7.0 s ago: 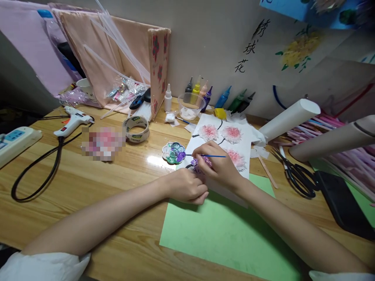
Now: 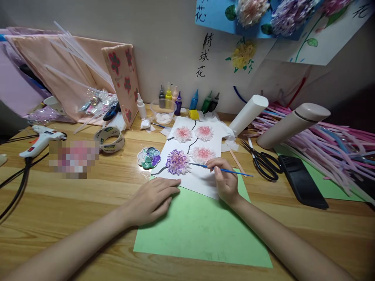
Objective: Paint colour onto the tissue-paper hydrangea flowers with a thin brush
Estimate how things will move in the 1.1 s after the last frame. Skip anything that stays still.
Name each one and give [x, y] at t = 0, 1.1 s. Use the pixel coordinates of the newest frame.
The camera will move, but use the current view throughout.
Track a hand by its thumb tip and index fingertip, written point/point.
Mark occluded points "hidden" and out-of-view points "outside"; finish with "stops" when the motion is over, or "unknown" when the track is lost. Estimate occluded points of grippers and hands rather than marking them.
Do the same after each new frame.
thin blue paintbrush: [220, 169] [158, 186]
left hand: [168, 198]/[180, 193] [142, 184]/[145, 178]
right hand: [214, 167]/[206, 168] [152, 177]/[148, 176]

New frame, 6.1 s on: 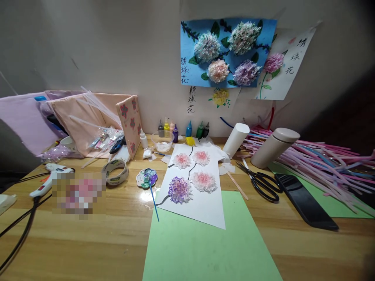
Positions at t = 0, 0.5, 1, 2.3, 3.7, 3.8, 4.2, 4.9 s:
thin blue paintbrush: [154, 200] [154, 200] [154, 200] [164, 168] [212, 186] [213, 187] [214, 186] [216, 189]

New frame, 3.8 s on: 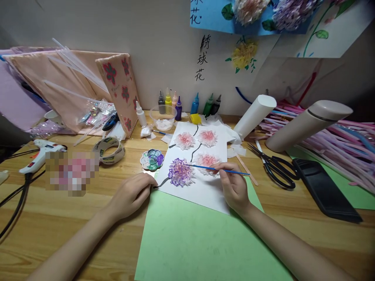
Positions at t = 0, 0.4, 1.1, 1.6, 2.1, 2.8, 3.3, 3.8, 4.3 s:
thin blue paintbrush: [218, 169] [220, 169] [222, 172] [223, 170] [222, 171] [183, 162] [212, 163] [227, 174] [225, 169]
left hand: [147, 184]/[156, 187] [147, 184]/[155, 189] [147, 185]/[156, 188] [143, 168]/[140, 162] [142, 161]/[139, 167] [143, 162]/[140, 167] [141, 164]/[140, 166] [156, 183]/[155, 180] [159, 185]/[156, 181]
right hand: [220, 170]/[215, 169] [222, 171]/[217, 170] [223, 173]/[217, 171] [227, 172]/[220, 170] [221, 175]/[216, 171] [179, 167]/[172, 166] [212, 166]/[203, 165] [229, 174]/[221, 174] [230, 171]/[223, 170]

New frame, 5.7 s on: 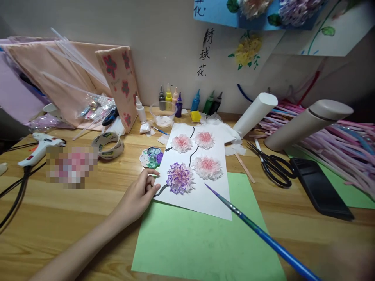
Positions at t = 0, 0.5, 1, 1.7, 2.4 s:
left hand: [159, 182]/[158, 176] [158, 181]/[156, 179] [158, 185]/[156, 185] stops

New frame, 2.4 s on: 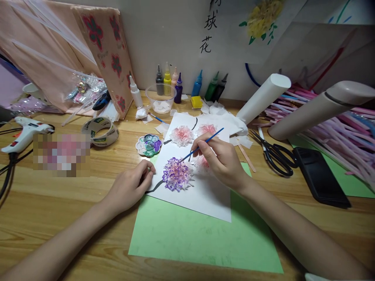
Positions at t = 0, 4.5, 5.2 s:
thin blue paintbrush: [202, 144] [230, 172] [222, 172]
left hand: [151, 173]/[152, 174] [152, 167]/[153, 192] [157, 164]/[154, 186]
right hand: [199, 142]/[193, 154] [233, 175]/[221, 173] [221, 175]/[211, 171]

